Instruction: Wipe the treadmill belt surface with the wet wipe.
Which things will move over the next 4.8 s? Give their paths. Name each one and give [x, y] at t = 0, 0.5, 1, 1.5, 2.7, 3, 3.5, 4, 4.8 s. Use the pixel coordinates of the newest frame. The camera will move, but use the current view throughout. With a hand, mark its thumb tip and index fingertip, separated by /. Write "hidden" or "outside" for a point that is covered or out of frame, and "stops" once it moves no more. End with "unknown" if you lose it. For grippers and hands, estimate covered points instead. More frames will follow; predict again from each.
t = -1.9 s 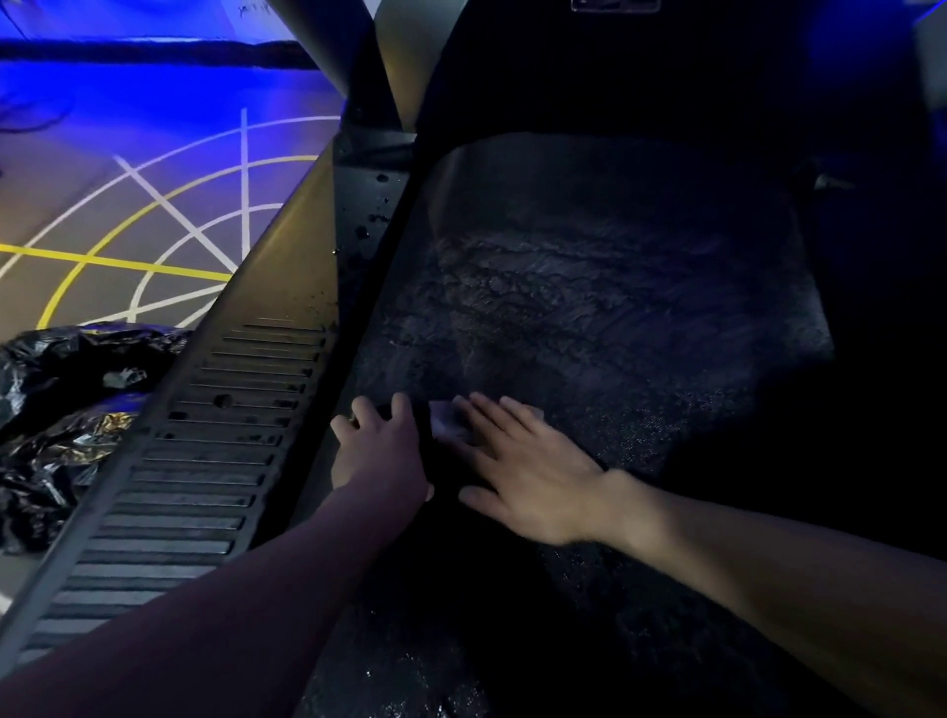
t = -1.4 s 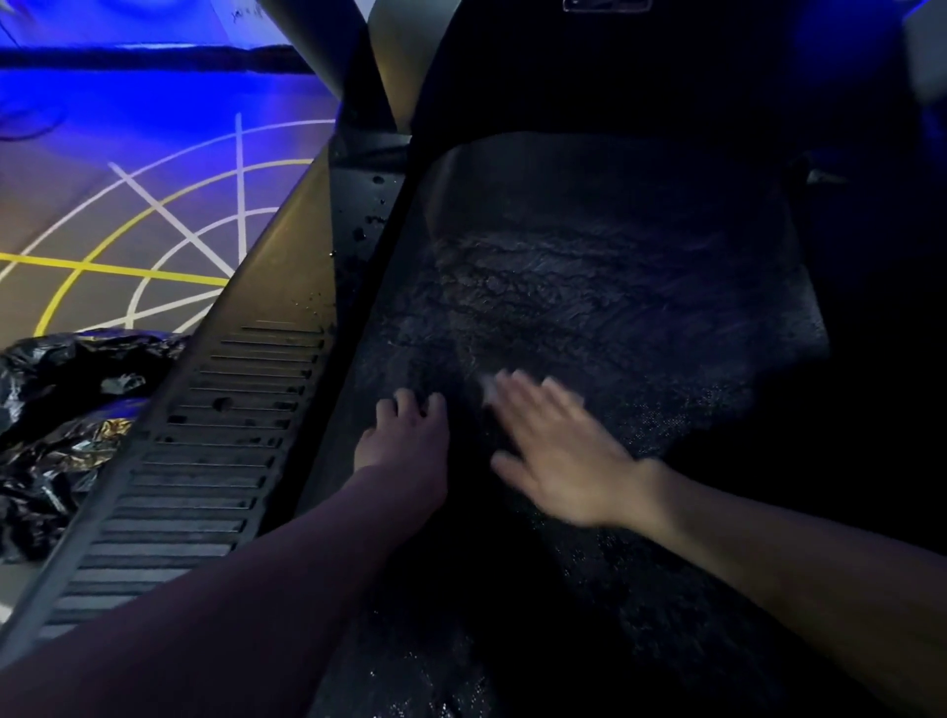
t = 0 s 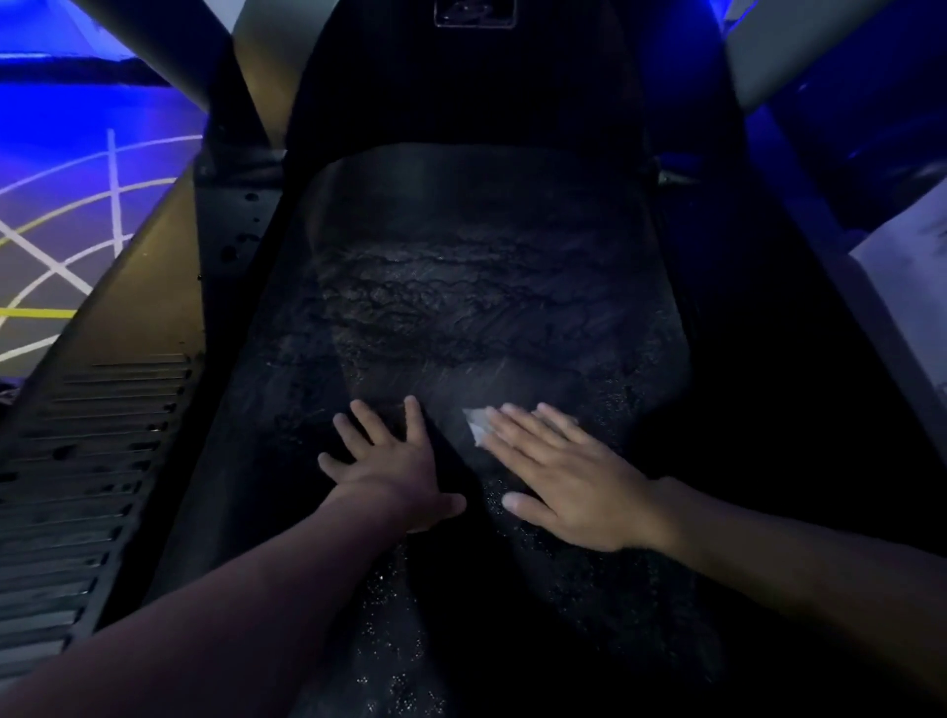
white wet wipe: [481, 423] [534, 399] [608, 379] [654, 397] [524, 454] [498, 463] [476, 441] [470, 411] [408, 408]
left hand: [463, 500]/[406, 392] [529, 505]/[471, 402] [534, 507]/[469, 405] [539, 514]/[498, 417] [458, 577]/[424, 445] [457, 579]/[430, 449] [396, 566]/[367, 448] [405, 578]/[347, 468] [337, 579]/[285, 469]
right hand: [505, 481]/[487, 417] [547, 453]/[539, 399] [598, 434]/[607, 380] [622, 450]/[640, 398] [543, 528]/[534, 451] [518, 535]/[507, 457] [486, 514]/[481, 437] [462, 476]/[469, 408] [403, 465]/[415, 399]

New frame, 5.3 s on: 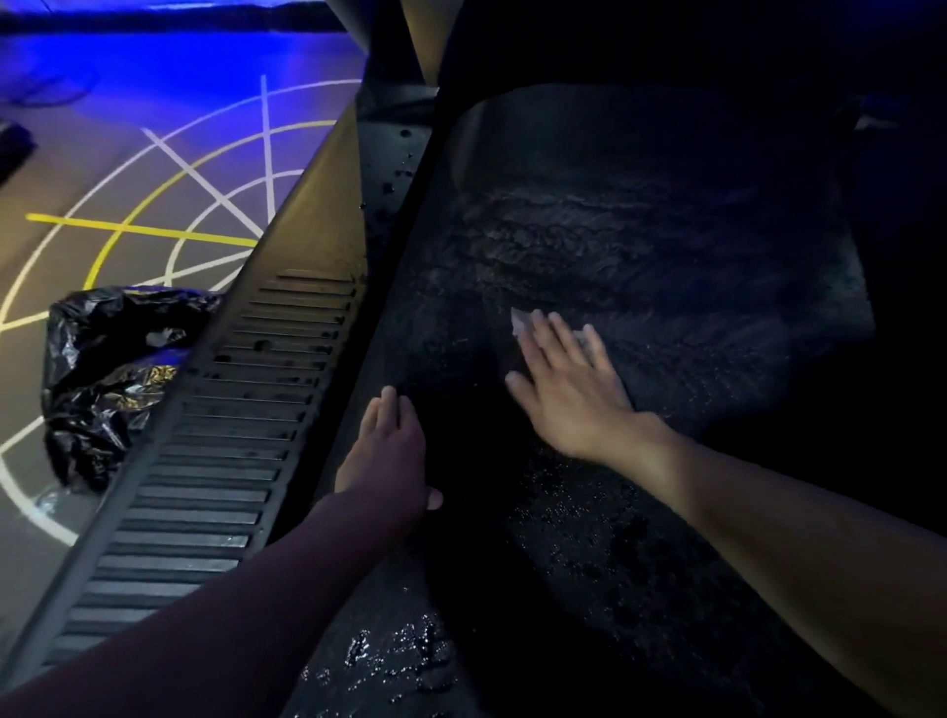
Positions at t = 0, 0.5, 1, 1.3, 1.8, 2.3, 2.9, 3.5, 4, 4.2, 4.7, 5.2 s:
white wet wipe: [522, 323] [452, 315] [376, 342] [365, 358] [392, 385] [426, 415] [480, 406] [545, 361] [553, 396] [559, 416] [655, 386] [762, 381]
left hand: [439, 492]/[400, 385] [439, 484]/[399, 381] [443, 489]/[377, 408] [444, 487]/[345, 389] [444, 484]/[354, 388] [439, 492]/[378, 388] [464, 505]/[439, 381] [494, 510]/[449, 384] [533, 515]/[491, 375] [542, 510]/[488, 379] [613, 495]/[569, 387] [613, 515]/[605, 385]
right hand: [510, 375]/[522, 318] [450, 365]/[456, 311] [391, 391]/[389, 351] [384, 407]/[371, 353] [422, 438]/[401, 376] [452, 485]/[433, 421] [506, 472]/[491, 405] [546, 420]/[549, 355] [577, 457]/[564, 385] [577, 489]/[564, 410] [651, 457]/[654, 382] [748, 445]/[758, 378]

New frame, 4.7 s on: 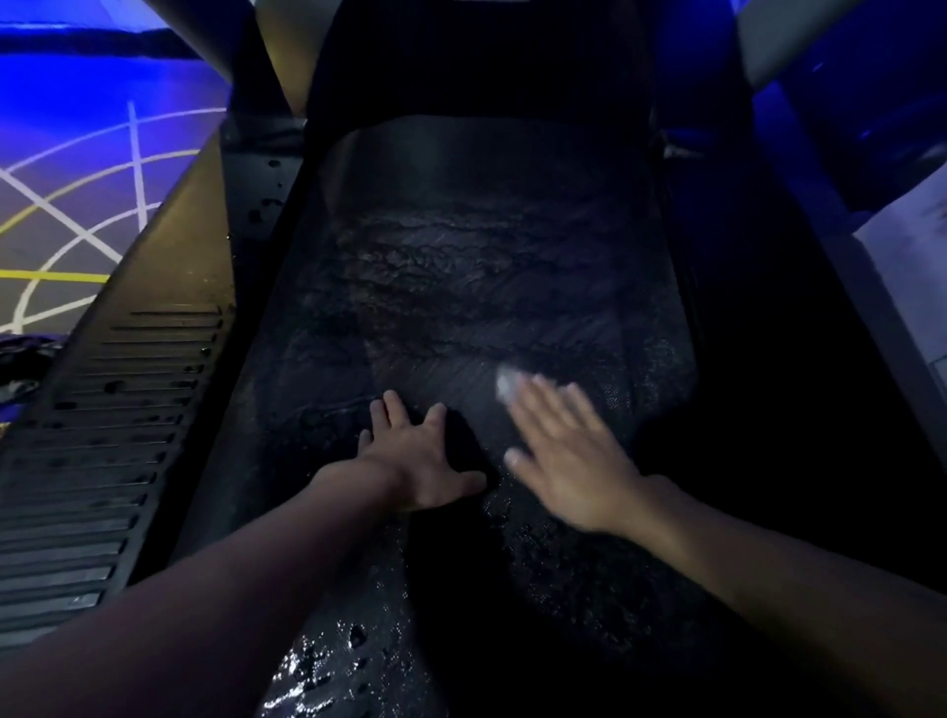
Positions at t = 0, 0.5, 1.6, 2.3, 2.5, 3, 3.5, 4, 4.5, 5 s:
white wet wipe: [511, 383] [598, 369] [654, 423] [651, 456] [665, 462] [682, 430] [657, 442] [621, 424] [567, 427] [496, 452]
left hand: [482, 487]/[442, 394] [488, 506]/[473, 388] [573, 538]/[514, 420] [554, 565]/[515, 428] [535, 568]/[512, 437] [540, 563]/[447, 445] [494, 564]/[450, 457] [496, 557]/[433, 430] [454, 543]/[392, 435] [418, 542]/[360, 436]
right hand: [511, 447]/[512, 380] [590, 425]/[597, 367] [667, 451]/[681, 403] [645, 498]/[629, 433] [619, 516]/[617, 442] [639, 461]/[653, 406] [616, 486]/[632, 431] [597, 471]/[590, 409] [548, 477]/[552, 409] [488, 521]/[481, 444]

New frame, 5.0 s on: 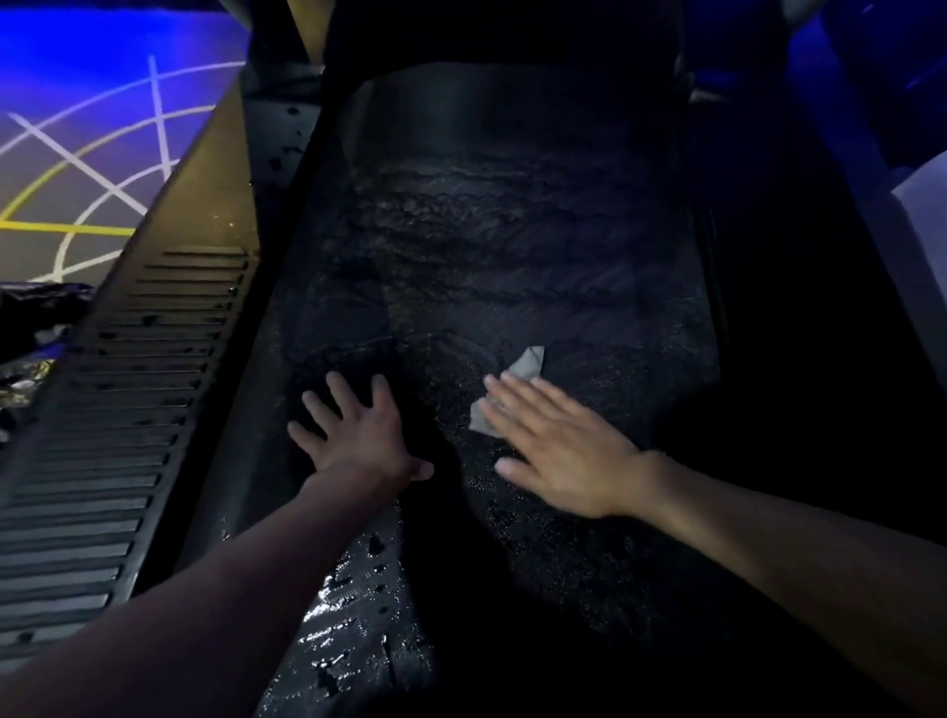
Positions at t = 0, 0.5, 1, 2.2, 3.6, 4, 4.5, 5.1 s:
white wet wipe: [506, 389] [477, 385] [465, 359] [375, 340] [286, 341] [281, 408] [318, 402] [332, 407]
left hand: [431, 471]/[377, 374] [434, 474]/[354, 384] [390, 483]/[313, 383] [335, 472]/[283, 404] [282, 503]/[287, 466] [262, 511]/[281, 485] [320, 505]/[270, 477] [340, 535]/[275, 465]
right hand: [497, 451]/[491, 382] [460, 452]/[456, 382] [439, 424]/[444, 358] [362, 395]/[361, 342] [270, 393]/[268, 343] [286, 489]/[264, 438] [308, 479]/[291, 415] [316, 484]/[310, 419]

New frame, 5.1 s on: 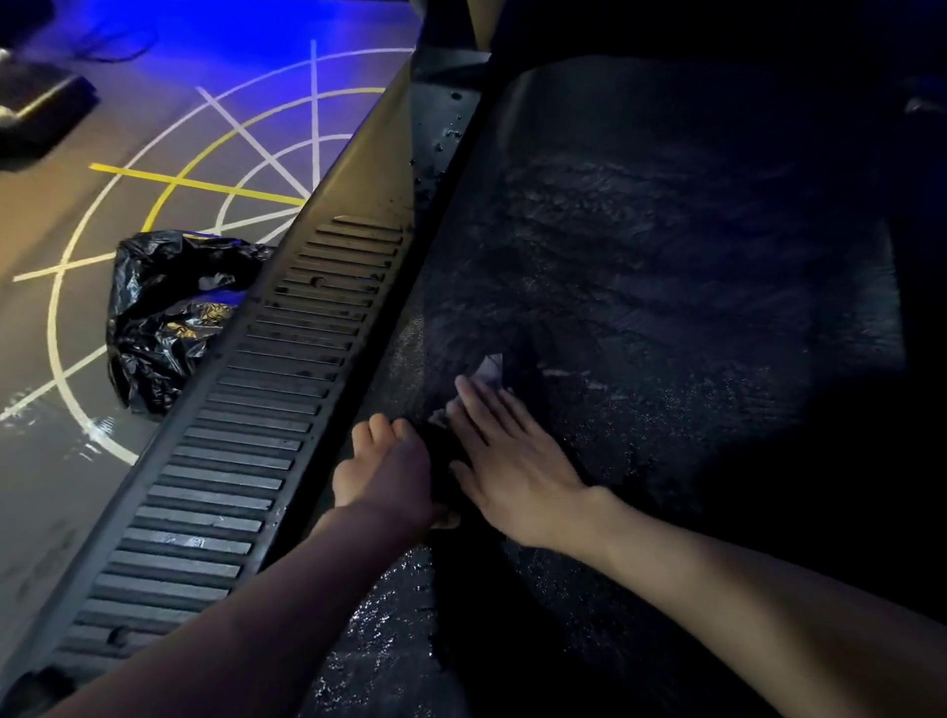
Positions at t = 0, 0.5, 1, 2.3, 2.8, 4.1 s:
white wet wipe: [472, 389] [495, 386] [520, 392] [611, 420] [680, 417] [865, 451]
left hand: [461, 516]/[408, 435] [461, 516]/[408, 439] [487, 514]/[433, 400] [563, 507]/[509, 398] [579, 528]/[545, 403] [706, 586]/[684, 430]
right hand: [452, 462]/[447, 397] [491, 431]/[496, 358] [516, 453]/[510, 386] [590, 497]/[589, 419] [649, 477]/[660, 405] [816, 494]/[848, 429]

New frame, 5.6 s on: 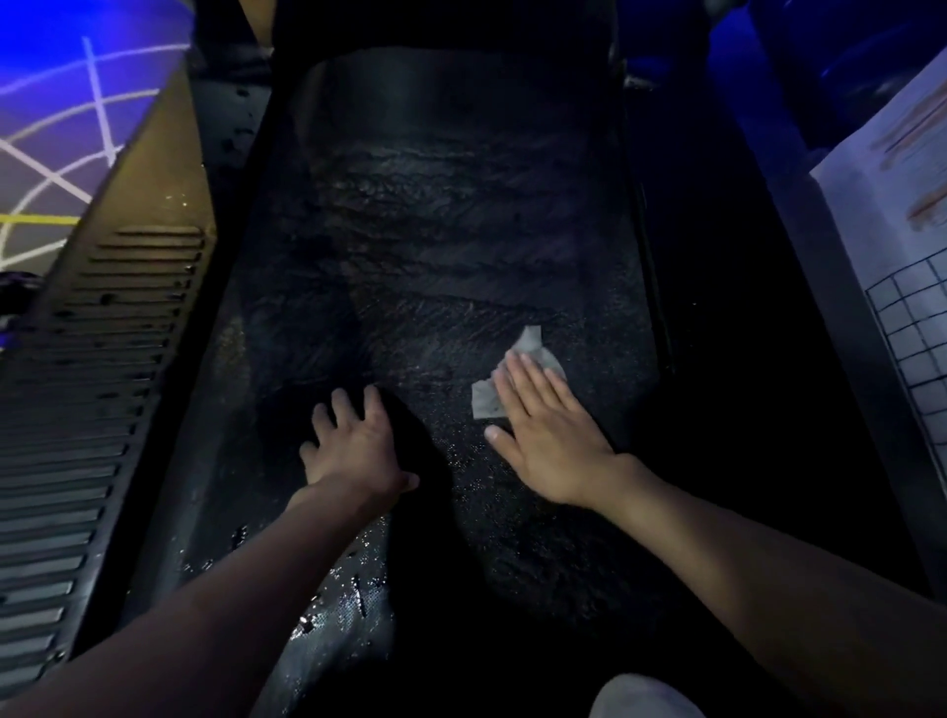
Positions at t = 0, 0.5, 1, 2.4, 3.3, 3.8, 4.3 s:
white wet wipe: [516, 375] [463, 368] [412, 363] [224, 387] [409, 379] [470, 383] [465, 407]
left hand: [420, 477]/[368, 379] [385, 478]/[330, 405] [340, 470]/[273, 424] [290, 520]/[186, 442] [363, 483]/[316, 411] [407, 496]/[338, 407] [451, 548]/[393, 415]
right hand: [487, 426]/[502, 362] [438, 426]/[448, 359] [389, 419]/[396, 354] [217, 470]/[195, 417] [391, 454]/[387, 390] [447, 450]/[454, 385] [430, 477]/[438, 410]

